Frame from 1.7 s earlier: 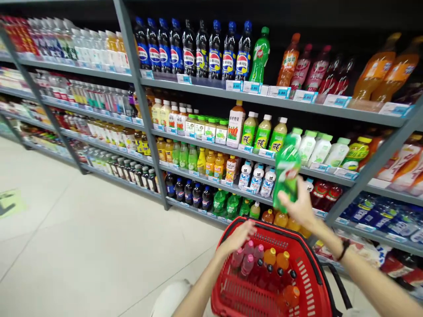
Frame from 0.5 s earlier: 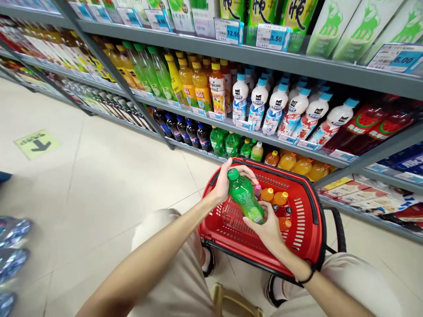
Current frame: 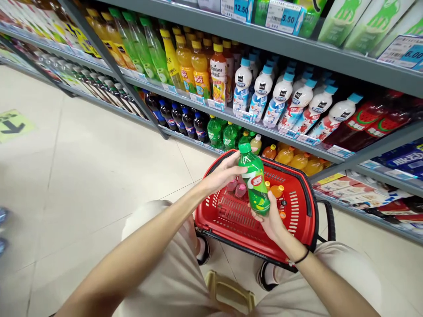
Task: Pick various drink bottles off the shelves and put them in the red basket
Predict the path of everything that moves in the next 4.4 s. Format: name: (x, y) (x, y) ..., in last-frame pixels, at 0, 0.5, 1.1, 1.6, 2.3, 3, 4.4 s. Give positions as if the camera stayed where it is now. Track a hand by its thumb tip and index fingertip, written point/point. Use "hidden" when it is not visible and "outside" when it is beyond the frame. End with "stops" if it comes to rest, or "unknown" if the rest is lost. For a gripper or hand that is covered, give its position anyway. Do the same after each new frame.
green 7Up bottle: (254, 180) (261, 189) (260, 191) (260, 190) (259, 190) (255, 182) (242, 178)
left hand: (250, 170)/(259, 152) (257, 195)/(266, 165) (256, 202)/(267, 172) (256, 199)/(267, 170) (257, 198)/(267, 169) (255, 169)/(252, 151) (237, 148)/(239, 152)
right hand: (266, 191)/(253, 199) (266, 194)/(252, 207) (265, 194)/(253, 207) (265, 193)/(253, 207) (266, 194)/(253, 206) (266, 191)/(247, 209) (253, 199)/(248, 192)

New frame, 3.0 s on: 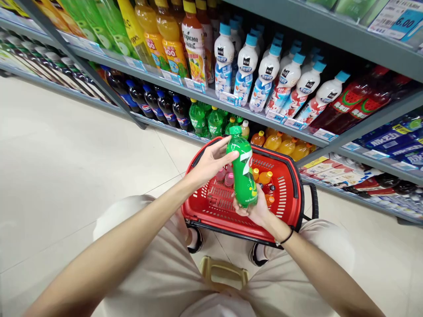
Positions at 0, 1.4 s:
green 7Up bottle: (242, 169) (227, 166)
left hand: (240, 155)/(237, 136) (221, 134)/(223, 138)
right hand: (253, 178)/(235, 197) (240, 187)/(235, 180)

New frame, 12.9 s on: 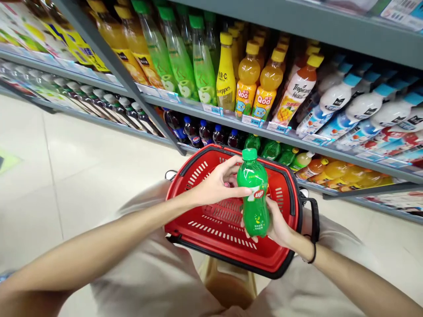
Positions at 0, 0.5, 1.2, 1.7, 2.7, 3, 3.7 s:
green 7Up bottle: (254, 195) (253, 197) (248, 189) (243, 177) (251, 178) (253, 183) (257, 198)
left hand: (254, 194)/(252, 169) (251, 198)/(252, 181) (248, 182)/(249, 166) (237, 152)/(236, 154) (237, 156)/(235, 157) (241, 166)/(237, 163) (255, 217)/(257, 185)
right hand: (264, 194)/(244, 210) (262, 196)/(248, 208) (256, 205)/(259, 205) (257, 205)/(253, 191) (265, 191)/(255, 195) (268, 190)/(253, 202) (261, 196)/(250, 205)

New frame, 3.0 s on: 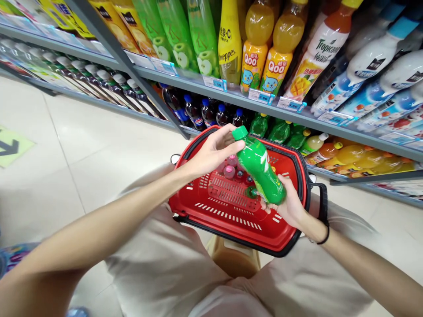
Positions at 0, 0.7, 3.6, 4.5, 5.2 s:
green 7Up bottle: (260, 166) (265, 182) (263, 203) (259, 200) (247, 160)
left hand: (248, 146)/(243, 143) (264, 201)/(266, 167) (264, 230)/(253, 184) (264, 219)/(255, 179) (247, 139)/(237, 141)
right hand: (276, 174)/(259, 186) (268, 181)/(255, 189) unknown

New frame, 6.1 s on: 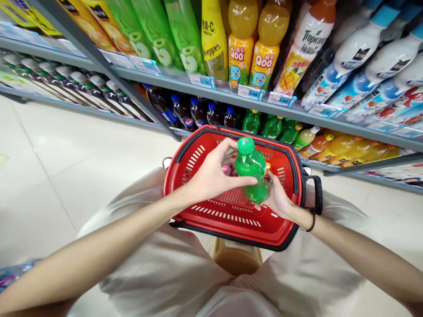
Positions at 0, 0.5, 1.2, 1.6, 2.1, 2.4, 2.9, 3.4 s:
green 7Up bottle: (251, 171) (253, 175) (242, 157) (245, 158) (242, 155) (244, 154) (252, 160) (246, 165)
left hand: (259, 183)/(243, 157) (260, 189)/(247, 164) (232, 132)/(231, 136) (216, 114)/(234, 131) (208, 110)/(235, 119) (203, 110)/(233, 119) (218, 123)/(237, 125) (245, 155)/(235, 129)
right hand: (266, 170)/(249, 180) (262, 174)/(249, 181) (260, 179)/(255, 177) (256, 186)/(268, 165) (256, 188)/(264, 169) (266, 177)/(261, 176) (273, 172)/(254, 186) (266, 176)/(249, 203)

